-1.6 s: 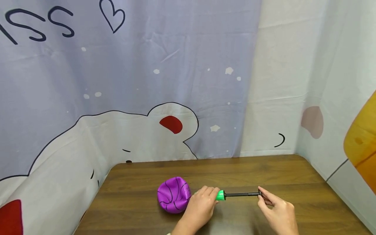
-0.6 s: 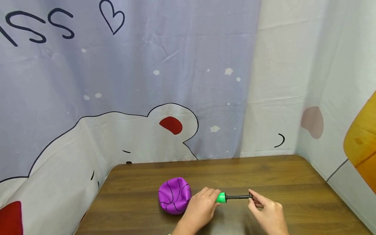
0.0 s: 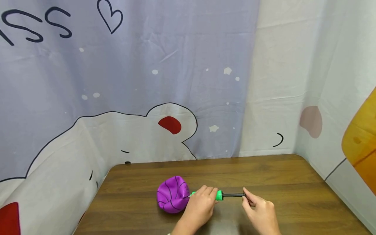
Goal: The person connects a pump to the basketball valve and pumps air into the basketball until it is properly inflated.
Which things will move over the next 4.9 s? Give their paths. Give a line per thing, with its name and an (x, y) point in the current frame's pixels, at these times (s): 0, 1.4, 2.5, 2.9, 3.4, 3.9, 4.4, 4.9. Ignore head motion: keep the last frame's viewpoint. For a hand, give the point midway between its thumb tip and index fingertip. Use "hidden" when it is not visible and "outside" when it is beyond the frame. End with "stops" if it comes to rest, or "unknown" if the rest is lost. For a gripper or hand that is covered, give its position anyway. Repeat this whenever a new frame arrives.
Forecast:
right hand: (240, 191) (235, 193) (246, 190) (226, 194) (250, 191) (237, 193) (234, 192) (246, 190)

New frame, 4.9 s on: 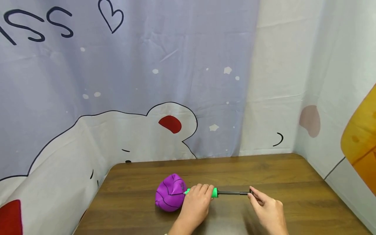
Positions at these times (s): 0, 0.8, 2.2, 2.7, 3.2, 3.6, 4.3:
right hand: (246, 189) (231, 189) (240, 190) (242, 188) (224, 191) (241, 189) (233, 193)

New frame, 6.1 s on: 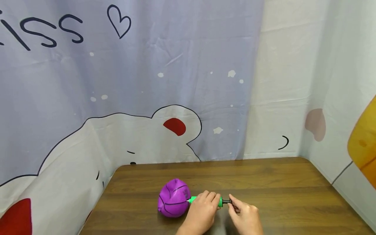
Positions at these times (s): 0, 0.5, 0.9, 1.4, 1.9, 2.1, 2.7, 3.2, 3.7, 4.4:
right hand: (227, 197) (246, 194) (248, 193) (229, 194) (238, 193) (248, 191) (240, 192) (226, 197) (249, 193) (233, 195)

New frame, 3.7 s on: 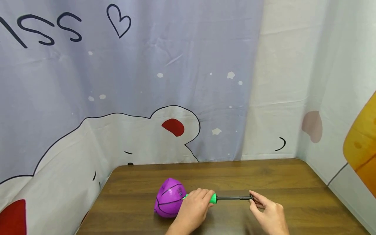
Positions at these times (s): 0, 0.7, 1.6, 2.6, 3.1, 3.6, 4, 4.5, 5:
right hand: (247, 194) (231, 196) (246, 194) (226, 199) (245, 193) (241, 195) (225, 197) (241, 193) (240, 195)

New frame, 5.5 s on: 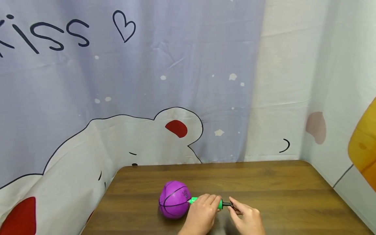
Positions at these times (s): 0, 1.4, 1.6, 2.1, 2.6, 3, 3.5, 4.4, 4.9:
left hand: (217, 201) (217, 202) (216, 201) (210, 197) (217, 202) (215, 200) (210, 197) (212, 197) (210, 194)
right hand: (227, 201) (226, 201) (232, 198) (244, 196) (228, 199) (233, 198) (243, 195) (241, 195) (238, 195)

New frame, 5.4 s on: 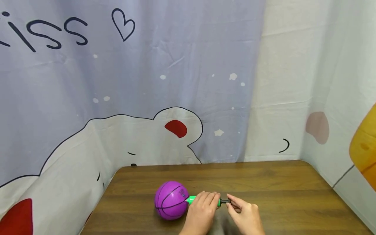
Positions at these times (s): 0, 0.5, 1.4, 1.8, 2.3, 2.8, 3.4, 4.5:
right hand: (225, 197) (245, 194) (226, 195) (244, 194) (232, 195) (234, 195) (243, 194) (247, 194)

